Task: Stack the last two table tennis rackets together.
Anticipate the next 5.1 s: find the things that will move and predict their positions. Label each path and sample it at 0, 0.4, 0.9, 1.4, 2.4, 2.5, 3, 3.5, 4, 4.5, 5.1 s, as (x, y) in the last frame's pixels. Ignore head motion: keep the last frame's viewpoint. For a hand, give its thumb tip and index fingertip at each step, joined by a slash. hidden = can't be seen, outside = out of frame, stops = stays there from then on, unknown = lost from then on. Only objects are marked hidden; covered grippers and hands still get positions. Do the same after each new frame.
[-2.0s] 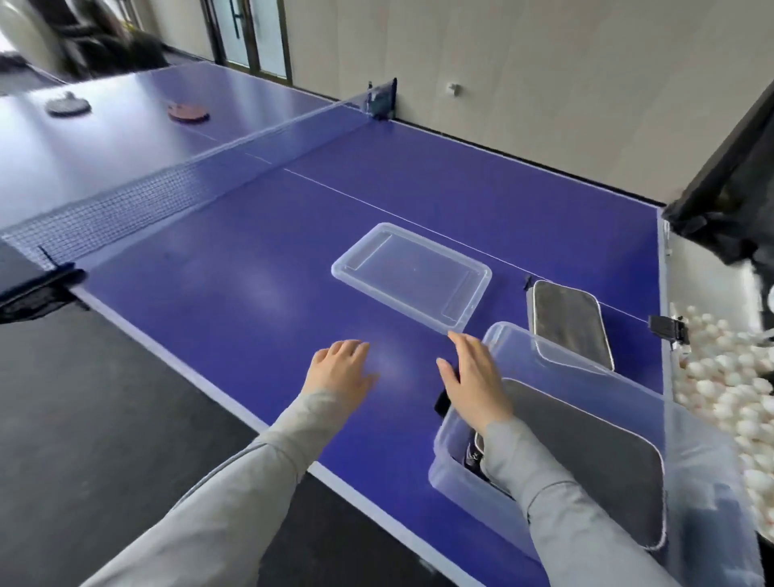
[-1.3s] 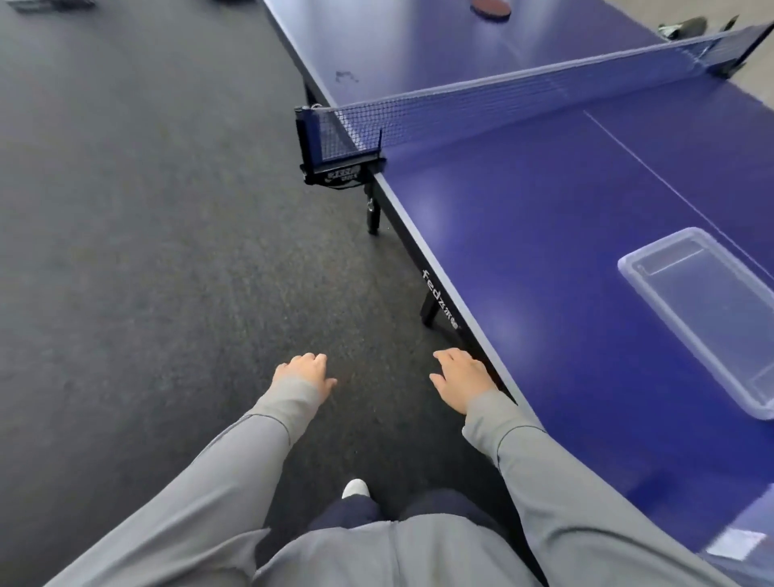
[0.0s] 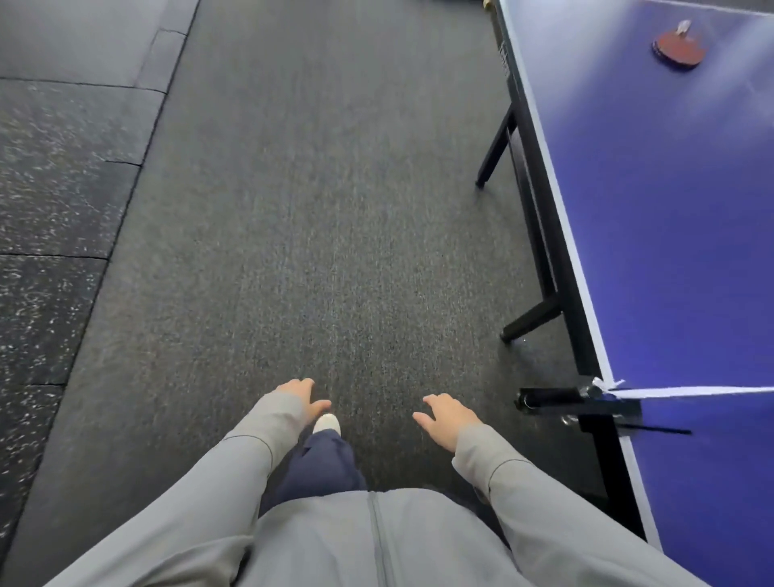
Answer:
left hand: (328, 399)/(307, 383) (323, 281)/(307, 261) (383, 162)/(369, 152) (363, 76)/(350, 78) outside outside outside outside outside outside outside
right hand: (416, 412)/(426, 400) (382, 281)/(398, 271) (426, 184)/(441, 186) (418, 96)/(432, 105) outside outside outside outside outside outside outside/(677, 2)

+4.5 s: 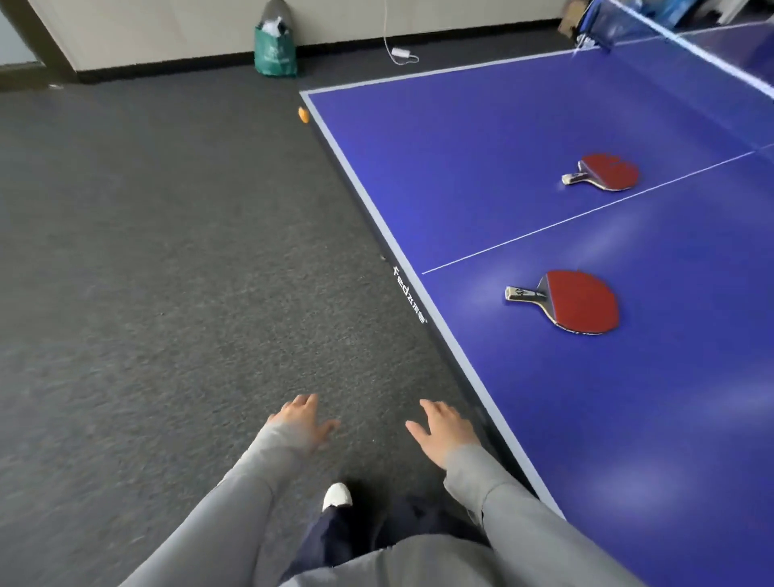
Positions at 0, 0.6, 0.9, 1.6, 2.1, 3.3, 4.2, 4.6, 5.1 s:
red table tennis racket: (574, 301) (574, 301) (574, 301) (572, 302) (600, 292) (608, 265) (535, 237) (517, 228) (512, 230)
red table tennis racket: (606, 173) (606, 173) (606, 173) (606, 173) (606, 173) (558, 178) (502, 212) (490, 208) (486, 209)
left hand: (338, 417)/(317, 392) (417, 286)/(413, 265) (446, 244)/(445, 227) (499, 187)/(501, 178) (559, 184)/(554, 168) (520, 196)/(520, 189) (458, 260)/(471, 245) (455, 261)/(470, 247) (453, 264)/(469, 248)
right hand: (409, 419)/(422, 397) (476, 309)/(493, 307) (514, 294)/(532, 306) (522, 286)/(529, 305) (548, 278)/(556, 287) (554, 258)/(565, 264) (493, 246)/(505, 248) (478, 233)/(490, 244) (469, 236)/(484, 246)

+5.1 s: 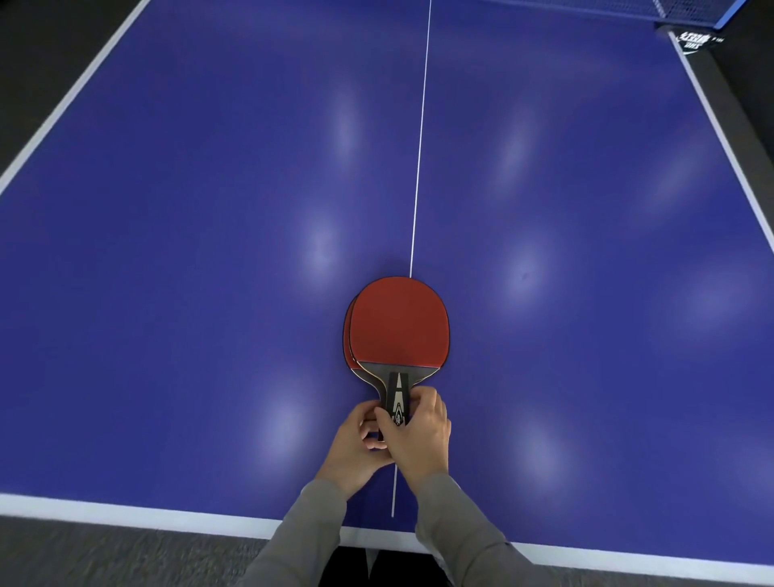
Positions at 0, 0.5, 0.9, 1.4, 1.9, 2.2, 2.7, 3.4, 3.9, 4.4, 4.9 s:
red table tennis racket: (399, 332) (399, 334) (396, 332) (391, 330) (478, 357) (572, 433) outside outside outside outside outside
red table tennis racket: (347, 341) (348, 340) (348, 333) (344, 325) hidden hidden hidden hidden hidden hidden hidden
left hand: (402, 458)/(387, 408) (414, 432)/(387, 399) (407, 413)/(379, 398) (373, 412)/(359, 390) (427, 440)/(425, 409) (514, 526)/(512, 490) outside outside outside outside outside
right hand: (378, 408)/(404, 396) (424, 404)/(440, 396) (472, 421)/(492, 401) (496, 449)/(524, 415) (532, 516)/(566, 486) outside outside outside outside outside outside

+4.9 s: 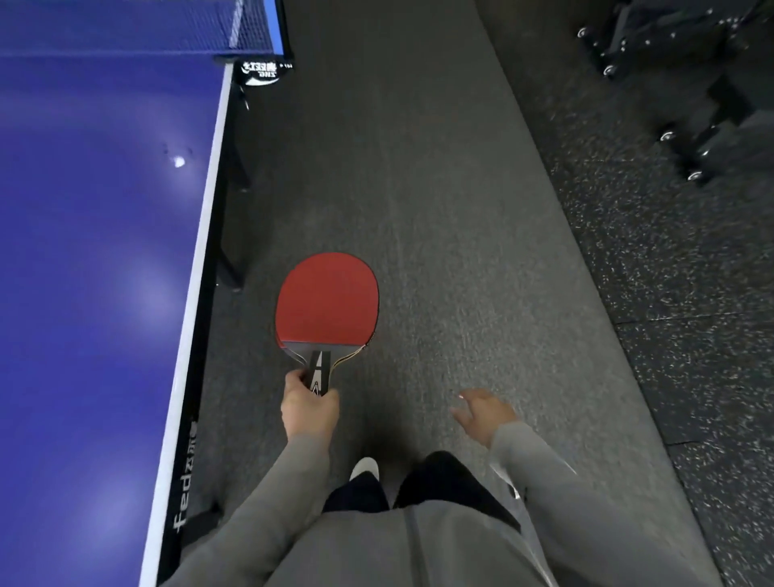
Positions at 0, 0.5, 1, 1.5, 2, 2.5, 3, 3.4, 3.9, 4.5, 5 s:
red table tennis racket: (327, 309) (350, 203) (378, 117) (356, 42) outside outside outside (138, 18) (139, 36) (139, 34) (137, 19)
left hand: (327, 391)/(309, 371) (368, 256)/(346, 246) (392, 155)/(375, 150) (370, 73)/(355, 70) (348, 17)/(334, 19) outside/(279, 4) outside/(208, 5) (189, 13)/(180, 19) (186, 29)/(181, 38) (191, 23)/(180, 41) outside
right hand: (453, 407)/(461, 393) (461, 262)/(464, 259) (462, 179)/(466, 179) (428, 90)/(429, 90) (389, 24)/(386, 26) (332, 2)/(326, 5) outside outside outside outside outside

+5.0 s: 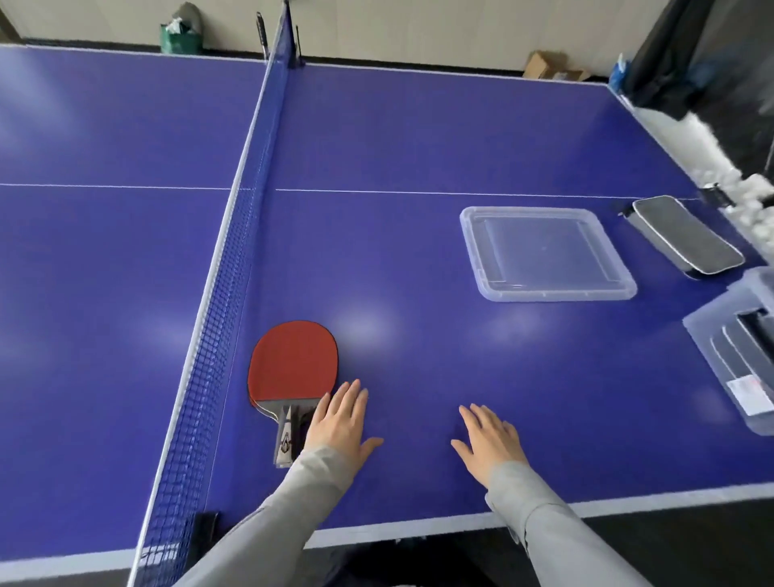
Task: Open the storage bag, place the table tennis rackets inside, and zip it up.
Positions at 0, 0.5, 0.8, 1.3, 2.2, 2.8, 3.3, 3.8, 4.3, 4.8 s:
gray zippered racket bag with white piping: (685, 235) (685, 235) (685, 235) (685, 235) (685, 235) (685, 235) (685, 235) (681, 241) (701, 226) outside
left hand: (382, 429)/(362, 378) (494, 452)/(484, 399) (633, 501)/(617, 440) outside outside outside/(736, 267) outside/(750, 281) outside/(747, 278) outside/(744, 275) outside/(748, 259)
right hand: (454, 434)/(462, 402) (553, 461)/(566, 430) (699, 541)/(710, 503) outside outside outside (744, 233)/(744, 230) (710, 243)/(714, 231) (729, 225)/(733, 209) outside

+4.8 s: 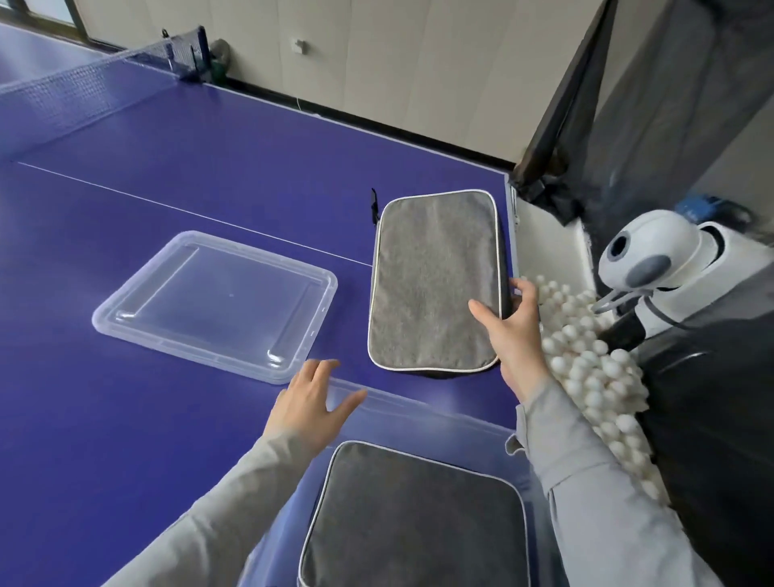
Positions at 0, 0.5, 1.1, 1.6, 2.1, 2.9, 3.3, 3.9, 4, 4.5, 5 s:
gray zippered racket bag with white piping: (437, 282) (167, 382) outside outside outside outside outside outside outside outside outside
left hand: (361, 388)/(341, 361) (5, 394)/(54, 379) outside outside outside outside outside outside outside outside outside
right hand: (471, 303)/(503, 282) (199, 416)/(240, 378) outside outside outside outside outside outside outside outside outside

